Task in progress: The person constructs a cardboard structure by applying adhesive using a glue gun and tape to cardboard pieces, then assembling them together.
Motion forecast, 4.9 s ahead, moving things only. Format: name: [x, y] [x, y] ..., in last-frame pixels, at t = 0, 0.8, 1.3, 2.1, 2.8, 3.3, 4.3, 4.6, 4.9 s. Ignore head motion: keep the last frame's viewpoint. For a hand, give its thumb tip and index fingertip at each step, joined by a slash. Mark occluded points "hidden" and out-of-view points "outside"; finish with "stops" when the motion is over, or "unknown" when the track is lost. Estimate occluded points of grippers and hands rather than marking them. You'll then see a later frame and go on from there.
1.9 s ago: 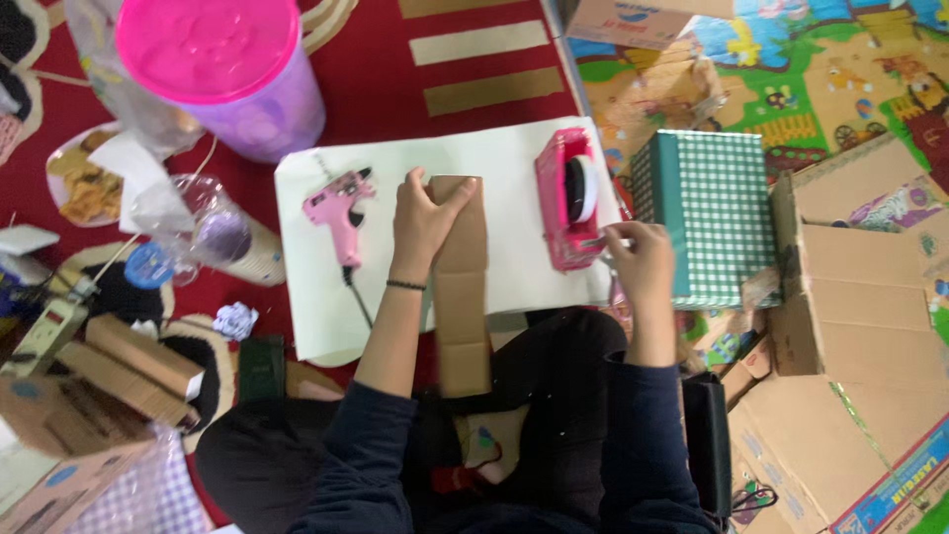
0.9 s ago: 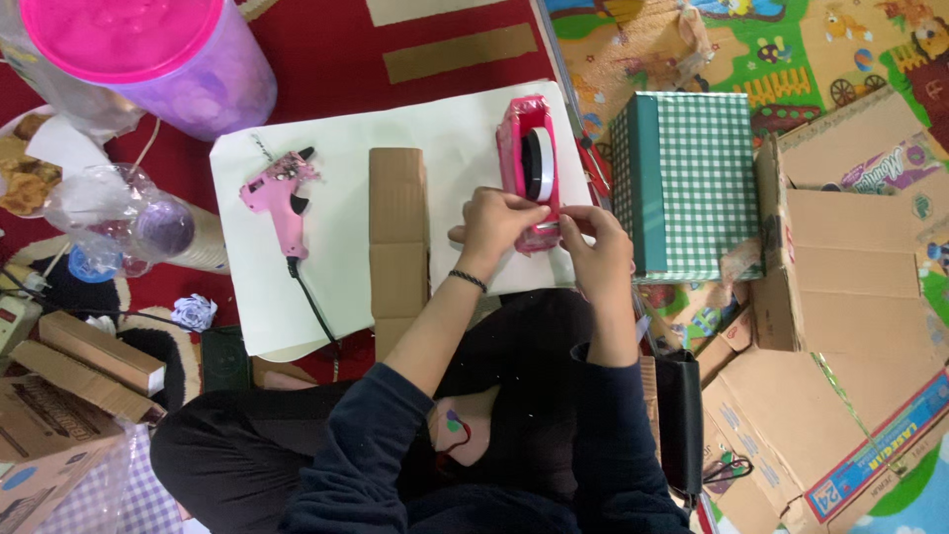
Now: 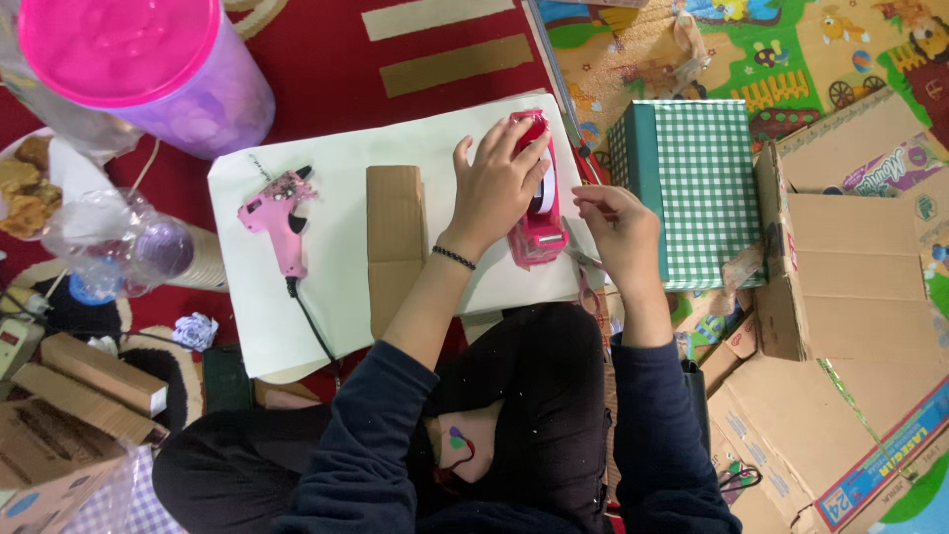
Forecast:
left hand: [547, 159]/[551, 135] [543, 152]/[547, 140] [544, 151]/[546, 139] [528, 183]/[534, 141] [549, 220]/[547, 148] stops
right hand: [583, 208]/[574, 194] [547, 205]/[568, 196] [550, 199]/[567, 199] [567, 200]/[567, 198] [573, 193]/[575, 183] [555, 209]/[553, 204] [554, 192]/[558, 197] [561, 187]/[569, 196] [571, 168]/[570, 178]

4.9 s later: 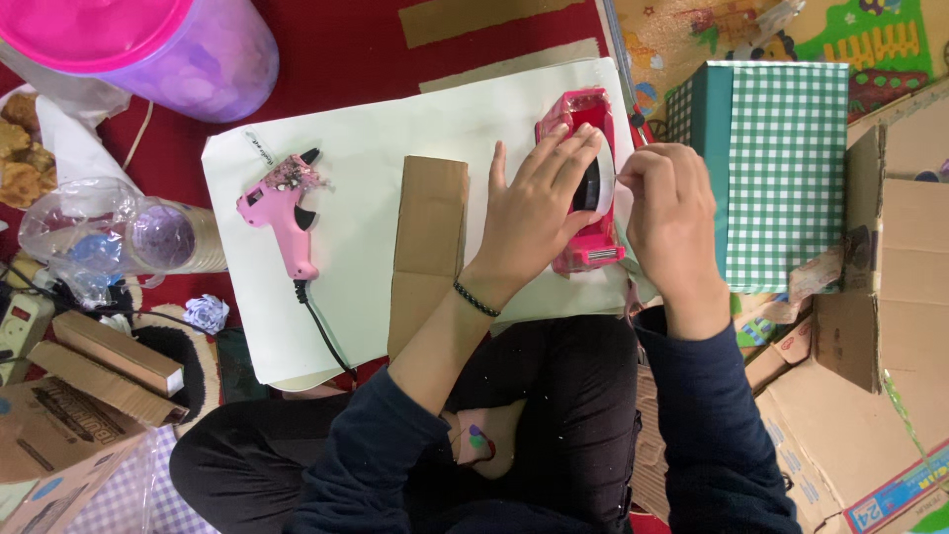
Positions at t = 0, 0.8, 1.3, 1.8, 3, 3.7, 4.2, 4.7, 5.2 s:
strip of clear tape: hidden [613, 242] [628, 313] [636, 385] [601, 366] [601, 343] [597, 350] [596, 353] [591, 342]
left hand: [595, 218]/[599, 136] [604, 252]/[581, 159] [602, 246]/[567, 167] [605, 242]/[561, 169] [599, 411]/[599, 411] [606, 420]/[605, 422] [601, 428]/[599, 429] [594, 431]/[595, 429] [586, 419]/[584, 417]
right hand: [633, 163]/[630, 175] [626, 221]/[618, 231] [658, 341]/[650, 349] [668, 454]/[657, 450] [617, 441]/[618, 430] [583, 230]/[606, 216] [633, 241]/[635, 242] [601, 231]/[600, 243] [606, 230]/[603, 242]

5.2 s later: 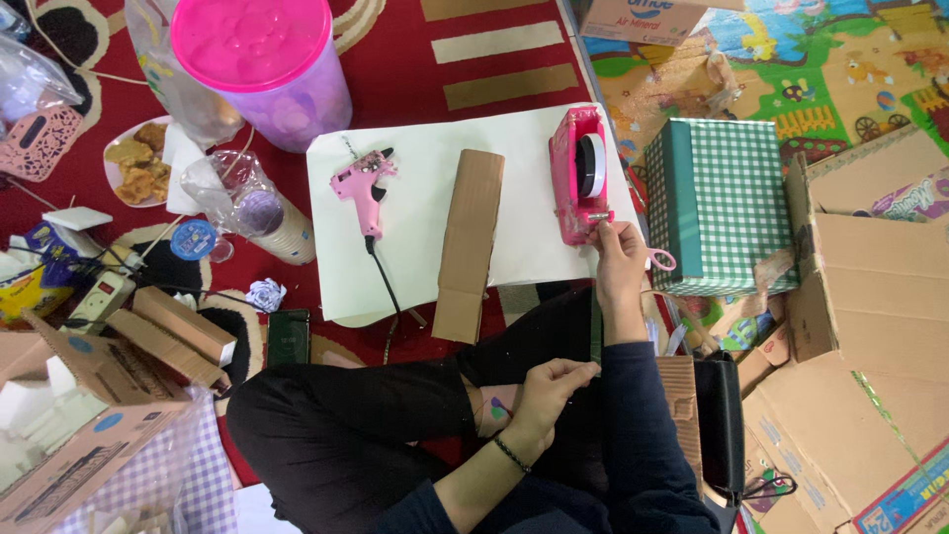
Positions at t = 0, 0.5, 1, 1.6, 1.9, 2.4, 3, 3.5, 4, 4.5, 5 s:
cardboard-wrapped foam block: [469, 245] [469, 245] [469, 245] [469, 245] [469, 245] [469, 245] [513, 285] [504, 402] [495, 417] [490, 414] [488, 412]
strip of clear tape: [598, 307] [593, 310] [588, 321] [603, 341] [649, 371] [723, 406] [699, 357] [573, 388] [552, 388] [548, 374] [542, 359]
left hand: [596, 368]/[594, 370] [593, 365]/[593, 369] [594, 378]/[598, 379] [565, 380]/[566, 378] [573, 394]/[588, 384] [504, 239]/[504, 239] [535, 267]/[487, 180] [531, 400]/[484, 290] [517, 399]/[485, 293] [510, 394]/[486, 293] [506, 391]/[482, 292]
right hand: [605, 221]/[603, 230] [605, 221]/[605, 230] [579, 237]/[581, 253] [668, 293]/[662, 288] [759, 338]/[751, 337] [844, 401]/[834, 400] [701, 383]/[705, 380] [581, 397]/[580, 396] [581, 388]/[555, 382] [558, 372]/[550, 314] [546, 360]/[537, 304]

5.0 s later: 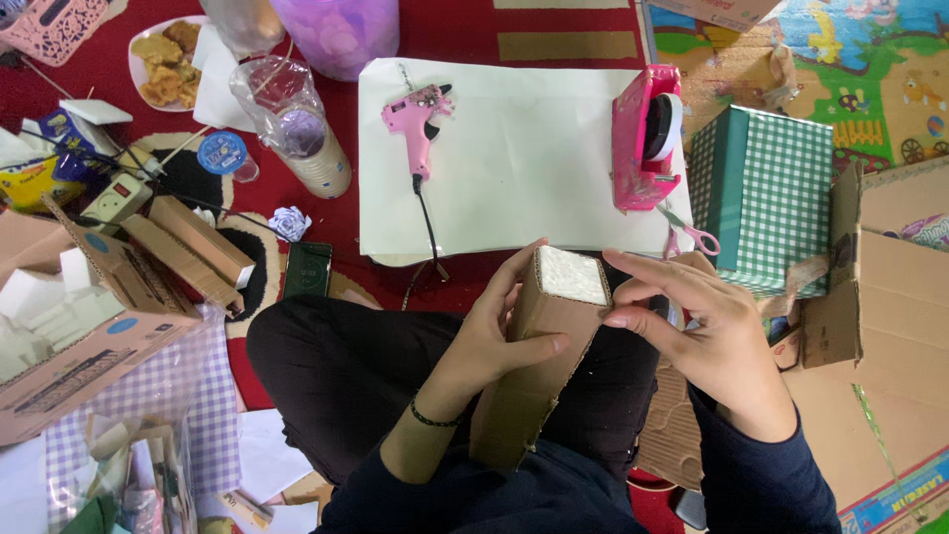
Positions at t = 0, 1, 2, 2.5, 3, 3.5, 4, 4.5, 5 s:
cardboard-wrapped foam block: [540, 360] [490, 324] [493, 376] [492, 382] [400, 453] [429, 400] [446, 383] [391, 331] [368, 347]
strip of clear tape: [605, 314] [558, 320] [556, 328] [551, 329] hidden hidden hidden hidden hidden
left hand: [563, 342]/[543, 243] [526, 310]/[493, 237] [475, 341]/[524, 277] [468, 360]/[524, 283] [407, 423]/[502, 315] [421, 357]/[464, 292] [417, 284]/[447, 266] [406, 349]/[346, 299] [358, 347]/[335, 297]
right hand: [608, 317]/[610, 258] [591, 336]/[589, 317] [577, 317]/[571, 329] [561, 320]/[564, 329] [536, 340]/[556, 352] [532, 312]/[536, 307] [511, 322]/[511, 284] [464, 302]/[477, 265] [482, 294]/[481, 294]

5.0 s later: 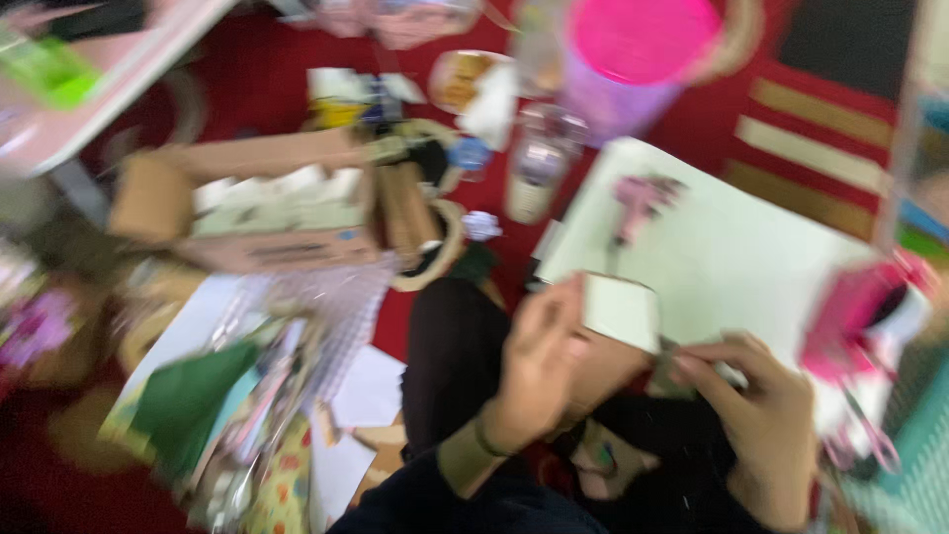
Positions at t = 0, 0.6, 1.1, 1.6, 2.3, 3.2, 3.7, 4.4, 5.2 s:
cardboard-wrapped foam block: [605, 341] [601, 380] [601, 420] [577, 410] [575, 440] [584, 409] [596, 422] [578, 453] [560, 467]
left hand: [575, 339]/[580, 292] [585, 382]/[605, 314] [557, 456]/[636, 330] [585, 457]/[618, 326] [582, 443]/[642, 365] [583, 447]/[631, 342] [613, 473]/[642, 348] [595, 449]/[647, 385] [613, 442]/[666, 384]
right hand: [679, 361]/[678, 361] [678, 378]/[675, 376] [673, 421]/[708, 427] [672, 408]/[679, 392] [681, 435]/[671, 438] [694, 401]/[697, 414] [705, 394]/[704, 405] [686, 450]/[671, 454] [667, 478]/[616, 399]

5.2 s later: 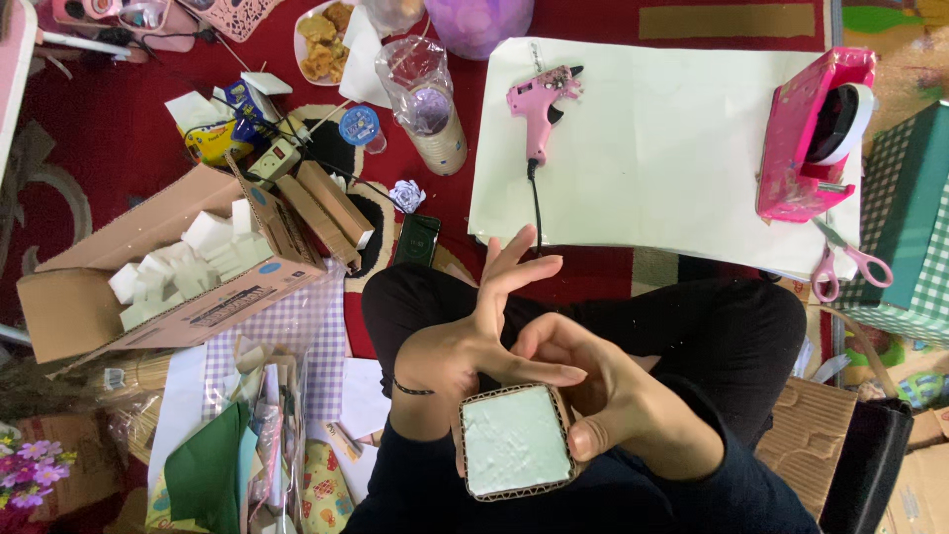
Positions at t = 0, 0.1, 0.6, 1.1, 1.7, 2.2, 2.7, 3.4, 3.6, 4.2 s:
cardboard-wrapped foam block: [519, 435] [517, 421] [578, 331] [594, 349] [651, 229] [650, 216] stops
strip of clear tape: hidden hidden hidden hidden hidden hidden [791, 260] [732, 271] [696, 285] [814, 447]
left hand: [554, 396]/[572, 328] [515, 402]/[568, 372] [531, 352]/[543, 215] [651, 345]/[602, 212] [704, 96]/[647, 71] [771, 206]/[779, 183] [784, 208]/[776, 180] [773, 206]/[810, 181] [774, 204]/[813, 173] [784, 419]/[801, 348]
right hand: [573, 452]/[527, 365] [565, 422]/[531, 353] [617, 306]/[630, 277] [651, 285]/[645, 290] [799, 170]/[804, 177] [799, 185]/[802, 194] [791, 300]/[779, 307] [718, 293]/[710, 297] [664, 305]/[658, 313] [823, 426]/[829, 448]

